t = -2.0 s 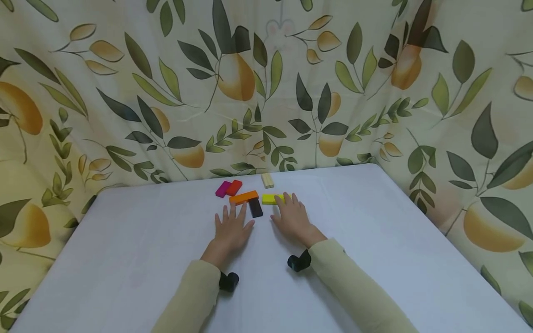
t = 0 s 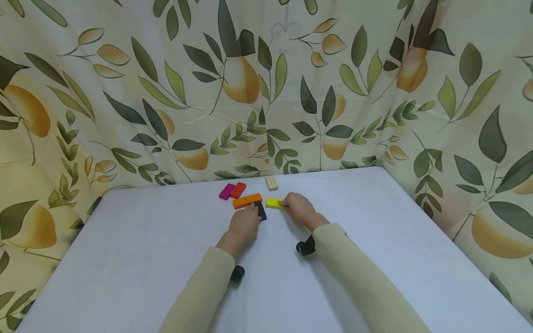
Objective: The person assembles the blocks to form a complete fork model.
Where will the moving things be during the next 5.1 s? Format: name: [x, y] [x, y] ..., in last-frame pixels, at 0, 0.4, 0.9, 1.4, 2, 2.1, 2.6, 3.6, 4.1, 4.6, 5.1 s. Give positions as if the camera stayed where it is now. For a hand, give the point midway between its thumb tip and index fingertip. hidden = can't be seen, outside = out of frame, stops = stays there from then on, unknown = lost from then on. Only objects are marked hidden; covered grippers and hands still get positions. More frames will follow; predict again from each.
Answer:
black block: [261, 212] [261, 215] [261, 218] [262, 221] [262, 222] [263, 224] [263, 228] [264, 238] [265, 245] stops
yellow block: [279, 203] [278, 205] [278, 207] [278, 210] [278, 212] [278, 213] [277, 216] [276, 221] [275, 222] [271, 222] [266, 222]
left hand: [270, 214] [270, 218] [271, 221] [271, 226] [270, 229] [270, 230] [270, 236] [270, 244] [272, 250] stops
right hand: [291, 206] [291, 207] [292, 210] [291, 213] [290, 216] [289, 217] [287, 219] [285, 223] [283, 223] [280, 223] [274, 224]

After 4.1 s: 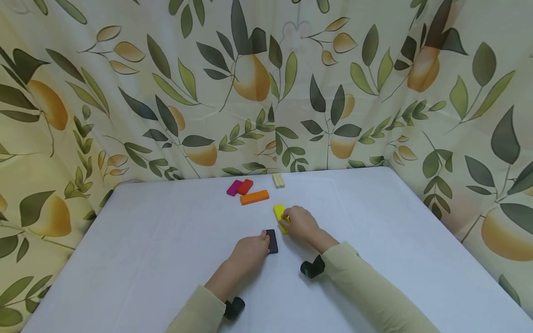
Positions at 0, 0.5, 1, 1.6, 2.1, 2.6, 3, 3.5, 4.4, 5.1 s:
yellow block: [282, 219] [279, 219] [273, 219] [270, 218] stops
right hand: [290, 220] [287, 221] [281, 221] [278, 221] stops

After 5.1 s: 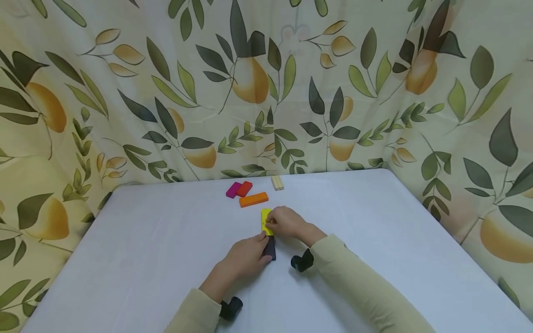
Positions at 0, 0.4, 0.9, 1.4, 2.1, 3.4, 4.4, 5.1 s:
right hand: [276, 226] [276, 227] [276, 227] [274, 221] [274, 208] [271, 200] [274, 200] [277, 201]

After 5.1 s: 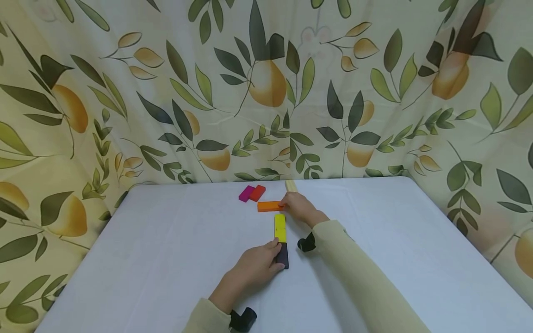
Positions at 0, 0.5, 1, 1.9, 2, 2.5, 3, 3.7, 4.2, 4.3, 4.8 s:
right hand: [291, 207] [294, 208] [297, 210] stops

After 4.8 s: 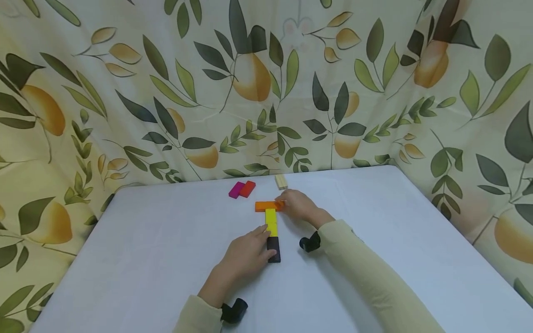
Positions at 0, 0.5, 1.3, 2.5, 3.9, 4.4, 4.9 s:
left hand: [282, 243] [277, 225] [282, 220] unknown
right hand: [287, 205] [289, 196] [294, 190] [292, 193] [292, 195] stops

